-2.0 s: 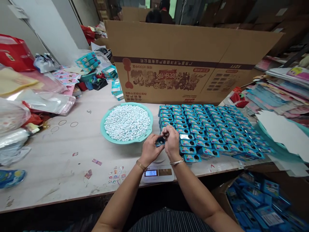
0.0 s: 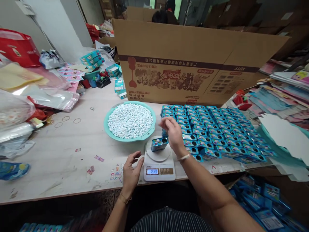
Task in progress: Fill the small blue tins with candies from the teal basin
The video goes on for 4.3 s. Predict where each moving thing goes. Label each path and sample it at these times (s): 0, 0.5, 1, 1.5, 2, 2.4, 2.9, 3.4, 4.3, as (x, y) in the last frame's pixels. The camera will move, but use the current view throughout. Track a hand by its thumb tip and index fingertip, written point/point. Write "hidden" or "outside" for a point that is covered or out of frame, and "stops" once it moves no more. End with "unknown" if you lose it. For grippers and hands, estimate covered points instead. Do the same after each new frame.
small blue tin: (159, 144) (159, 144) (159, 144) (161, 142) (163, 142) (161, 143) (160, 144) (160, 144) (176, 130)
left hand: (142, 157)/(141, 153) (128, 169)/(124, 165) (138, 163)/(136, 157) (159, 145)/(160, 140) (163, 143)/(167, 139) (157, 147)/(159, 144) (132, 139)/(131, 134) (143, 149)/(140, 142) (174, 133)/(176, 127)
right hand: (165, 119)/(160, 120) (137, 111)/(137, 113) (152, 101)/(153, 105) (173, 117)/(171, 124) (181, 119)/(181, 123) (188, 125)/(189, 126) (186, 123)/(187, 128) (194, 125)/(195, 128) (216, 132)/(220, 137)

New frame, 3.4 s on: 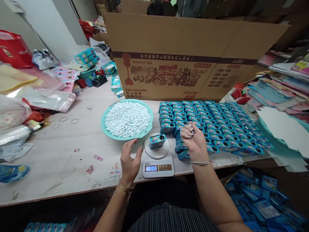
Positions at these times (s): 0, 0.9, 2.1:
small blue tin: (157, 141) (174, 127) (170, 125)
left hand: (140, 147)/(137, 140) (172, 130)/(174, 124) (112, 136)/(91, 138)
right hand: (191, 121)/(192, 124) (214, 128)/(217, 133) (140, 104)/(138, 106)

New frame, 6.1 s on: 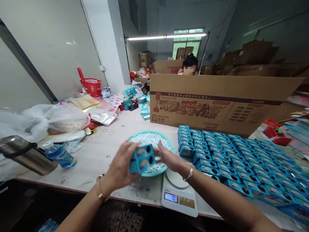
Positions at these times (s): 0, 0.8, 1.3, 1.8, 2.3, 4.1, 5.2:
small blue tin: (143, 153) (143, 142) (142, 135) (145, 135) (145, 137) (143, 138) (141, 135)
small blue tin: (142, 164) (144, 147) (143, 139) (146, 140) (146, 142) (144, 143) (142, 140)
left hand: (140, 164)/(141, 142) (141, 150)/(142, 138) (144, 143)/(141, 130) (146, 142)/(144, 130) (147, 144)/(144, 132) (144, 146)/(141, 134) (145, 143)/(141, 132)
right hand: (158, 141)/(146, 150) (143, 136)/(142, 138) (147, 126)/(147, 128) (148, 124)/(147, 126) (147, 124)/(146, 125) unknown

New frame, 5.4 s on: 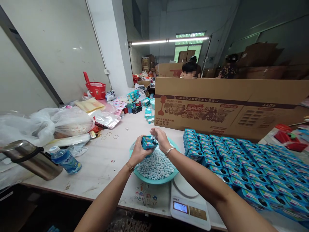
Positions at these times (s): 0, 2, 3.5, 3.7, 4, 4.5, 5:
small blue tin: (149, 140) (145, 144) (147, 145) (149, 156) (181, 164) (197, 172) (193, 175)
small blue tin: (150, 145) (147, 150) (148, 154) (150, 166) (180, 178) (186, 186) (155, 194)
left hand: (152, 149)/(147, 137) (149, 154)/(142, 141) (154, 159)/(145, 144) (155, 171)/(146, 151) (187, 187)/(175, 159) (190, 193)/(186, 178) (157, 194)/(147, 182)
right hand: (153, 128)/(151, 130) (156, 133)/(158, 137) (158, 133)/(157, 135) (162, 141)/(158, 140) (193, 169)/(185, 157) (204, 171)/(197, 165) (203, 170)/(198, 163)

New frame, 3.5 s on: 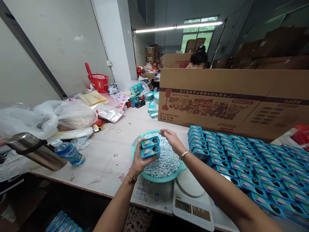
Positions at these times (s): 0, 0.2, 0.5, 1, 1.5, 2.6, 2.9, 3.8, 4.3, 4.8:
small blue tin: (150, 142) (152, 154) (187, 166) (203, 173) (198, 175) (198, 176) (198, 176) (198, 176) (185, 167) (158, 141)
small blue tin: (151, 152) (152, 165) (186, 180) (191, 187) (157, 192) (135, 171) (127, 180) (131, 181) stops
left hand: (157, 157)/(147, 140) (158, 170)/(149, 149) (193, 191)/(180, 158) (195, 195)/(190, 179) (159, 193)/(149, 180) (137, 166)/(132, 158) (129, 179)/(123, 166) (193, 197)/(178, 174) (183, 170)/(180, 157) (159, 147)/(161, 134)
right hand: (162, 130)/(160, 132) (166, 138)/(162, 137) (201, 172)/(192, 157) (212, 173)/(203, 165) (210, 171)/(203, 163) (177, 150)/(175, 150) (187, 155)/(182, 147) (222, 166)/(215, 161) (198, 150)/(192, 151) (164, 140)/(163, 139)

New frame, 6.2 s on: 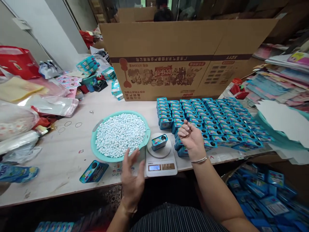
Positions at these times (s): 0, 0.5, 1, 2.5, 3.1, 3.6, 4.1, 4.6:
small blue tin: (159, 142) (159, 142) (163, 140) (151, 103) stops
small blue tin: (94, 172) (94, 172) (94, 172) (96, 174) (163, 139) (160, 140) (160, 140) (162, 138)
left hand: (143, 159)/(129, 146) (128, 160)/(115, 149) (160, 145)/(161, 136) (99, 175)/(98, 168) (162, 143)/(163, 133) (110, 177)/(80, 173) (145, 147)/(134, 132) (164, 142)/(161, 132)
right hand: (185, 122)/(186, 122) (184, 124)/(186, 123) (185, 123)/(186, 125) (186, 131)/(190, 134) (205, 137)/(208, 141) (197, 130)/(199, 133) (181, 124)/(181, 124) (171, 120)/(171, 123)

